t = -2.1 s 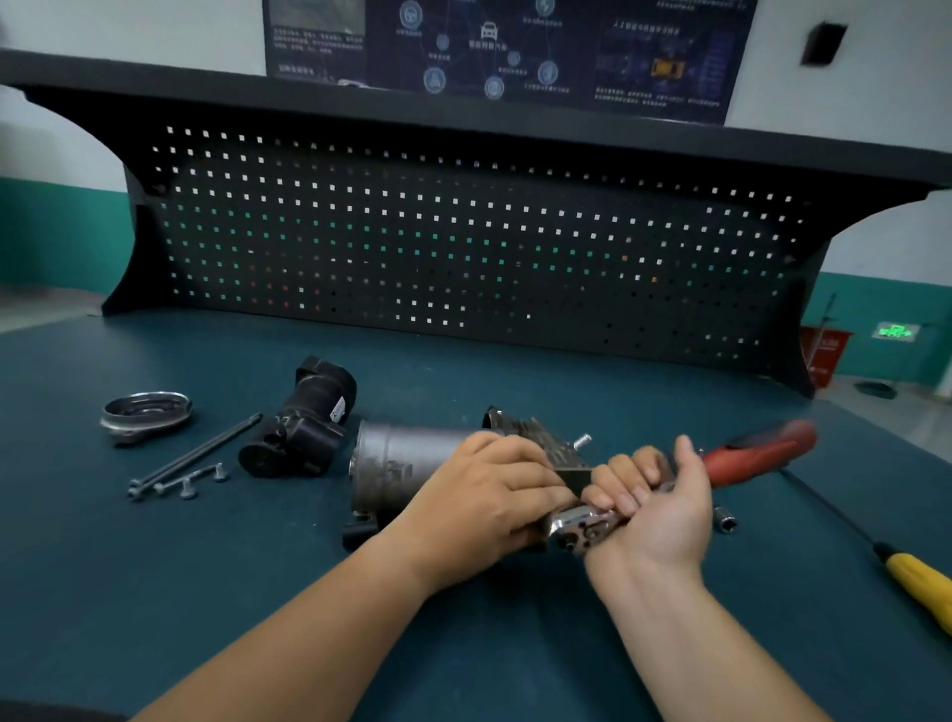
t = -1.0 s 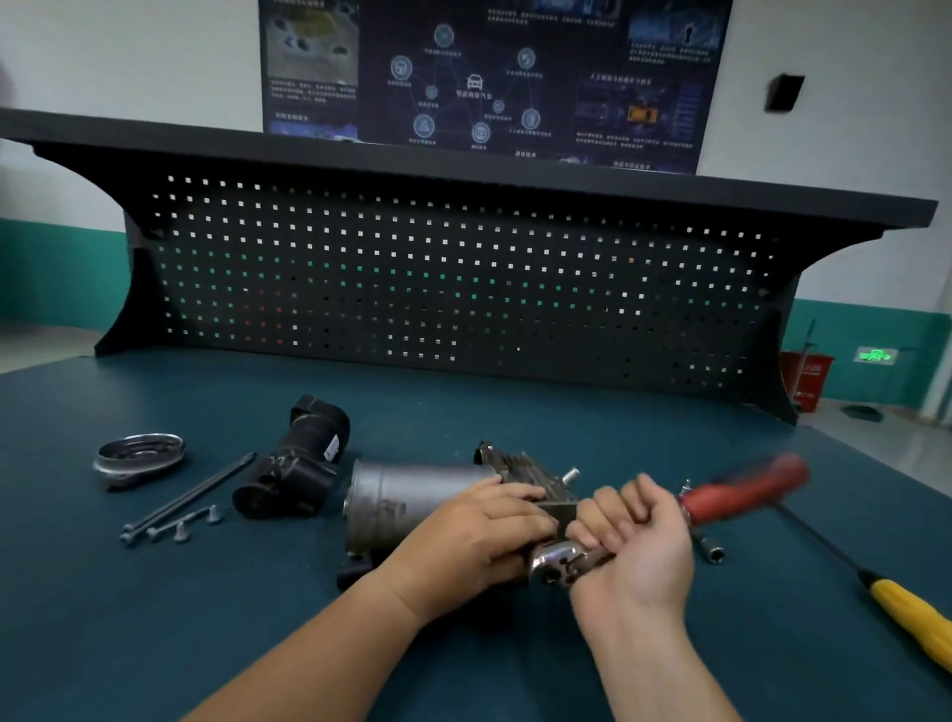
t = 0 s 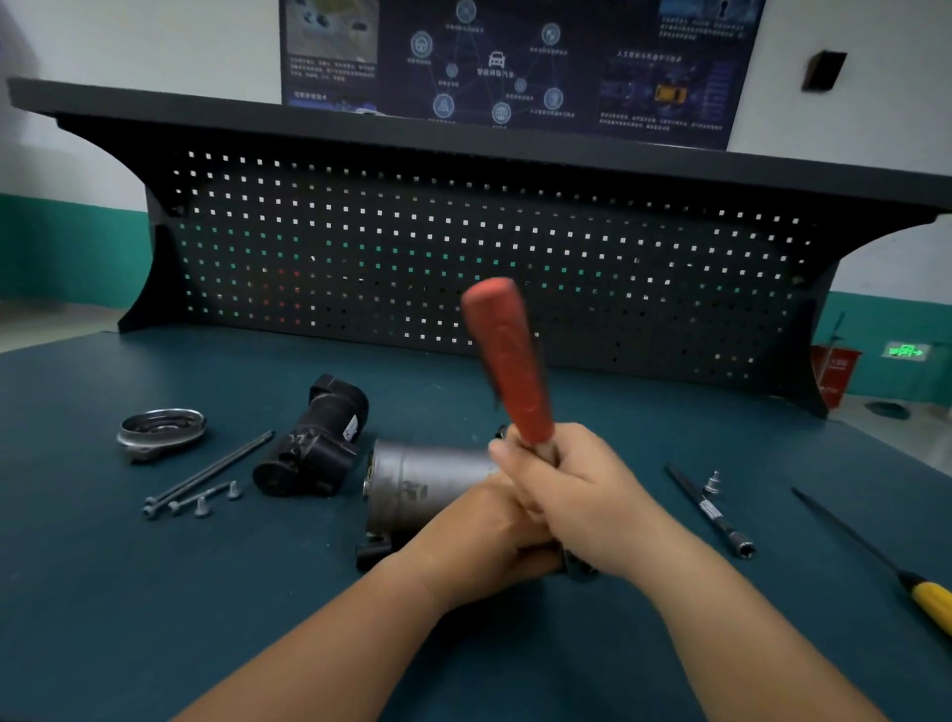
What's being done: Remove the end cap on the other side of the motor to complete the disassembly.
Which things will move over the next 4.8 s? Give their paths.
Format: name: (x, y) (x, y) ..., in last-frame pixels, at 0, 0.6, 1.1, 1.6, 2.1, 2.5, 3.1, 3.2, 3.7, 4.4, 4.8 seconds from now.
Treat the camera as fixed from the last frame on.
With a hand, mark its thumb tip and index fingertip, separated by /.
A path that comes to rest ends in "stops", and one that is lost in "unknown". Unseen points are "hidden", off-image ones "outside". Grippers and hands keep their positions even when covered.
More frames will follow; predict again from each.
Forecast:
ratchet wrench with red handle: (533, 424) (674, 407) (726, 467) (555, 428) (717, 448) (709, 449) (659, 385) (670, 400) (667, 396) (607, 381) (622, 383)
left hand: (561, 535)/(565, 526) (561, 530)/(563, 513) (555, 538)/(567, 515) (560, 531)/(576, 526) (559, 540)/(572, 517) (557, 534)/(568, 513) (554, 479)/(555, 472) (558, 476)/(555, 473) (548, 460)/(541, 495) (560, 466)/(550, 490) (551, 456)/(570, 505)
right hand: (489, 440)/(538, 483) (615, 397)/(627, 449) (680, 427)/(678, 462) (512, 430)/(536, 481) (665, 416)/(661, 463) (668, 432)/(651, 468) (629, 380)/(617, 401) (638, 386)/(626, 407) (644, 401)/(638, 415) (578, 385)/(548, 391) (591, 386)/(567, 403)

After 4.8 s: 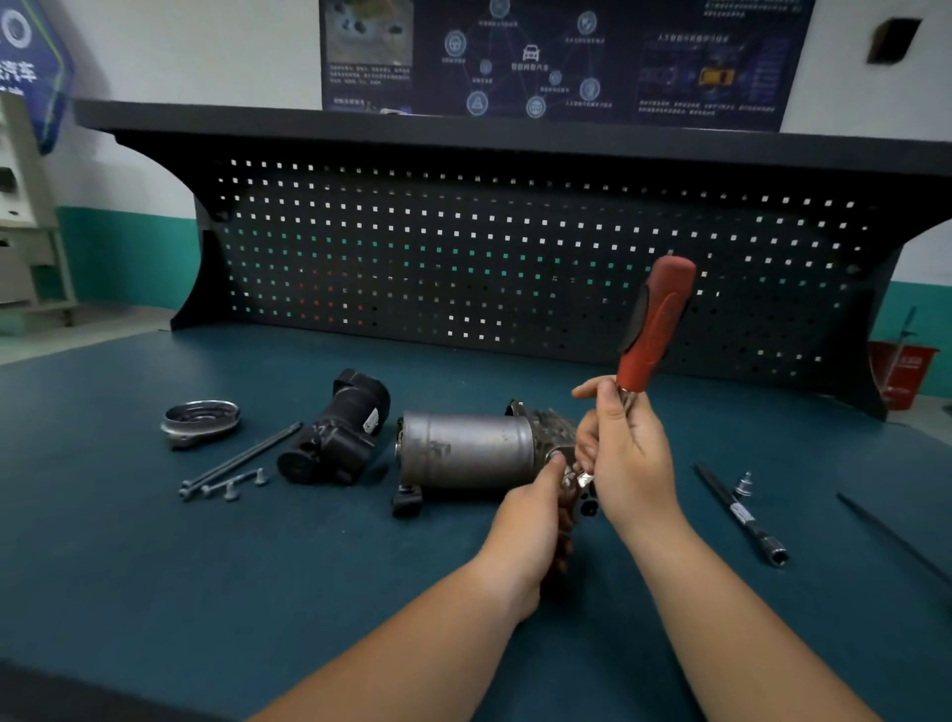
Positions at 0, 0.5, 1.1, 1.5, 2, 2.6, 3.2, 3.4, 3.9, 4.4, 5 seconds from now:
ratchet wrench with red handle: (634, 377) (645, 366) (617, 365) (700, 439) (599, 368) (680, 393) (525, 404) (626, 380) (620, 376) (688, 401) (549, 398)
left hand: (562, 451)/(580, 500) (576, 453)/(583, 491) (578, 462)/(570, 496) (579, 455)/(573, 478) (579, 465)/(563, 489) (577, 462)/(569, 478) (555, 489)/(556, 488) (570, 477)/(560, 492) (574, 463)/(551, 488) (578, 460)/(561, 479) (559, 489)/(553, 490)
right hand: (601, 379)/(576, 396) (637, 373)/(590, 394) (607, 365)/(573, 407) (702, 416)/(660, 440) (579, 380)/(562, 371) (657, 393)/(624, 398) (517, 421)/(498, 407) (601, 379)/(576, 393) (591, 381)/(569, 393) (661, 396)/(634, 404) (524, 413)/(511, 420)

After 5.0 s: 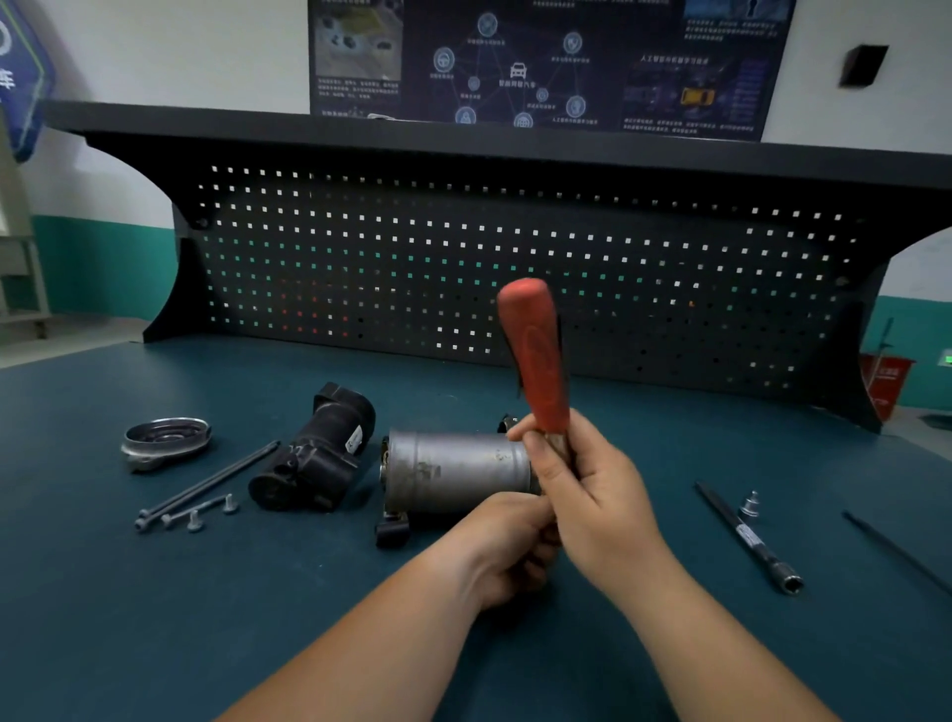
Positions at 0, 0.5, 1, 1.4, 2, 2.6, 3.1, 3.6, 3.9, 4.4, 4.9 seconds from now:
ratchet wrench with red handle: (552, 417) (705, 422) (662, 400) (637, 391) (710, 452) (647, 404) (548, 423) (710, 435) (607, 401) (713, 450) (588, 411)
left hand: (559, 514)/(553, 517) (586, 481)/(562, 524) (581, 494)/(562, 521) (580, 491)/(559, 515) (588, 480)/(568, 525) (571, 497)/(556, 513) (559, 512)/(555, 519) (590, 486)/(568, 529) (578, 499)/(566, 513) (592, 490)/(564, 521) (570, 513)/(569, 520)
right hand: (524, 434)/(510, 441) (662, 421)/(653, 421) (619, 404)/(604, 409) (600, 398)/(583, 408) (670, 445)/(661, 441) (602, 407)/(589, 419) (526, 432)/(515, 451) (660, 427)/(652, 427) (563, 407)/(554, 419) (664, 436)/(662, 429) (550, 435)/(531, 411)

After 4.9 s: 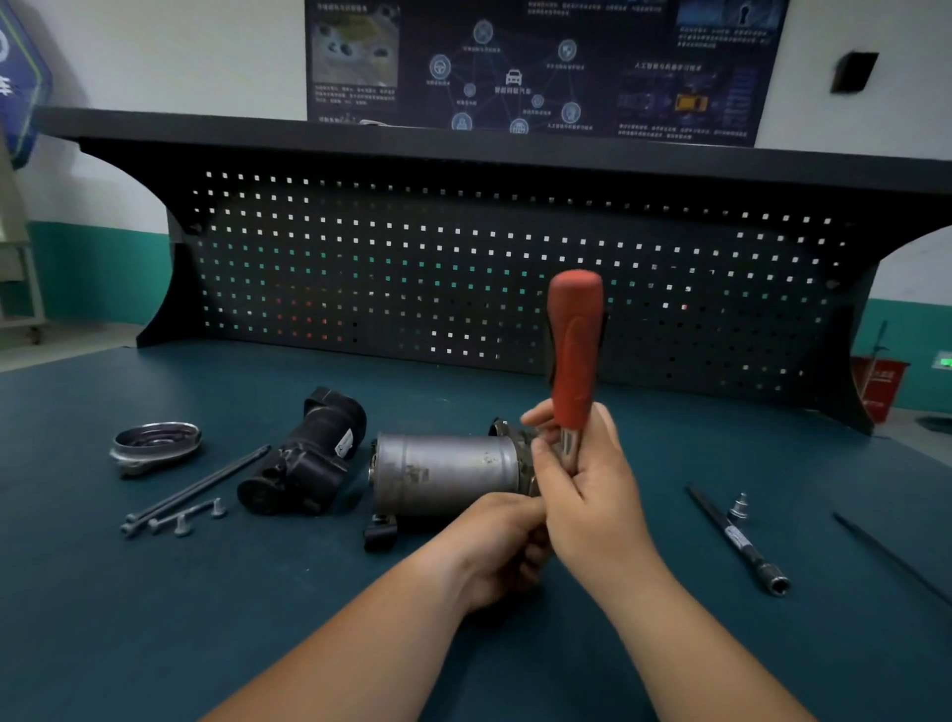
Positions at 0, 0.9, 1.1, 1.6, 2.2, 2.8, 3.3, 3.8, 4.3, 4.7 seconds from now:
ratchet wrench with red handle: (571, 412) (630, 418) (660, 420) (670, 412) (588, 398) (686, 420) (704, 425) (492, 472) (713, 444) (576, 433)
left hand: (557, 516)/(556, 522) (575, 498)/(547, 529) (580, 496)/(549, 537) (578, 493)/(557, 532) (575, 495)/(549, 529) (583, 491)/(562, 528) (580, 495)/(556, 518) (524, 421)/(548, 413) (582, 492)/(554, 524) (571, 524)/(570, 531)
right hand: (535, 436)/(515, 413) (571, 393)/(590, 378) (621, 391)/(634, 371) (695, 381)/(673, 369) (561, 391)/(563, 369) (687, 387)/(683, 382) (668, 406)/(673, 402) (459, 484)/(446, 453) (675, 422)/(690, 426) (532, 416)/(538, 405)

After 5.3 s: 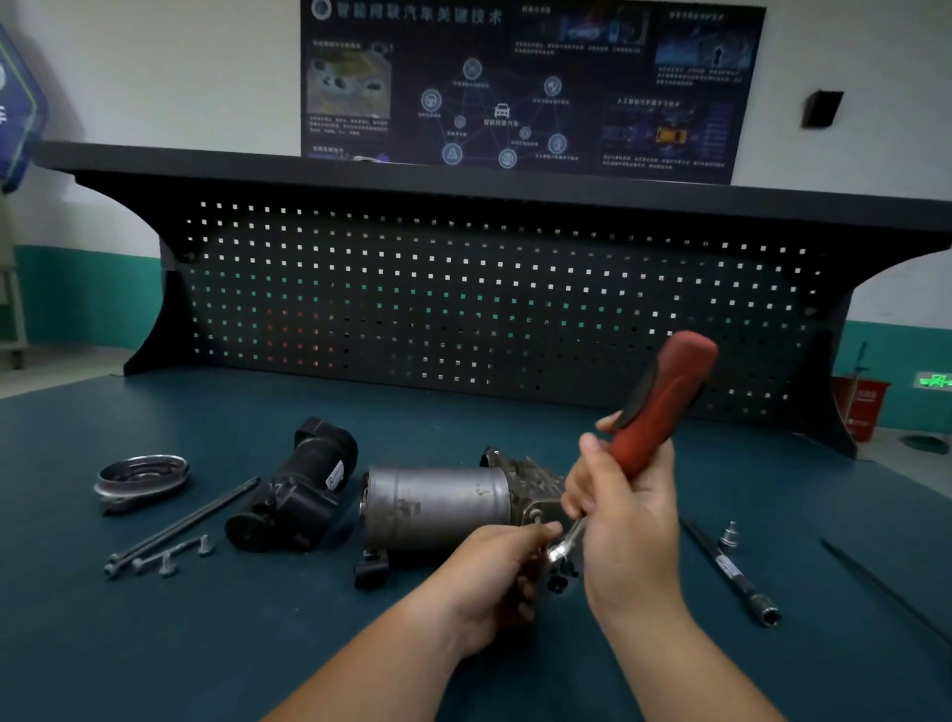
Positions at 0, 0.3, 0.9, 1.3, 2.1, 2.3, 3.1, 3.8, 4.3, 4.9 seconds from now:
ratchet wrench with red handle: (628, 454) (603, 454) (696, 467) (604, 458) (702, 471) (698, 467) (580, 467) (583, 463) (697, 464) (704, 495)
left hand: (564, 528)/(548, 549) (567, 535)/(544, 561) (578, 525)/(545, 572) (567, 544)/(549, 564) (576, 525)/(551, 571) (572, 527)/(552, 564) (561, 552)/(564, 565) (557, 544)/(552, 558) (576, 532)/(553, 563) (572, 521)/(547, 567)
right hand: (587, 432)/(600, 426) (558, 424)/(561, 410) (655, 438)/(669, 448) (552, 417)/(569, 417) (664, 440)/(675, 454) (665, 438)/(671, 448) (527, 438)/(542, 429) (529, 433)/(544, 423) (664, 435)/(669, 444) (675, 458)/(680, 469)

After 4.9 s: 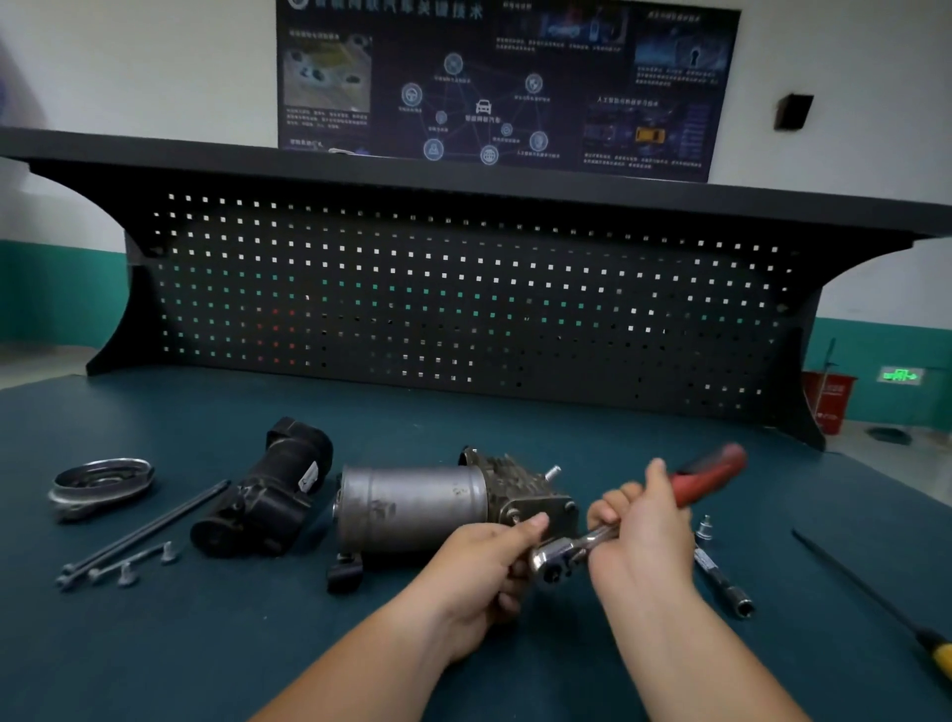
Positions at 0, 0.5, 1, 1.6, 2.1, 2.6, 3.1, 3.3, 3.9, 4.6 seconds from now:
ratchet wrench with red handle: (678, 490) (599, 447) (605, 441) (632, 435) (676, 495) (569, 457) (580, 456) (524, 483) (517, 493) (607, 462)
left hand: (549, 518)/(524, 566) (547, 534)/(522, 566) (546, 515)/(521, 571) (548, 521)/(524, 563) (555, 521)/(527, 555) (542, 548)/(533, 572) (546, 549)/(534, 573) (541, 541)/(551, 552) (551, 549)/(537, 547) (560, 549)/(537, 579)
right hand: (651, 453)/(655, 464) (550, 410)/(563, 403) (563, 410)/(572, 401) (590, 404)/(598, 401) (648, 459)/(648, 460) (520, 429)/(528, 417) (526, 424)/(542, 404) (475, 472)/(477, 445) (468, 479)/(472, 442) (562, 445)/(568, 428)

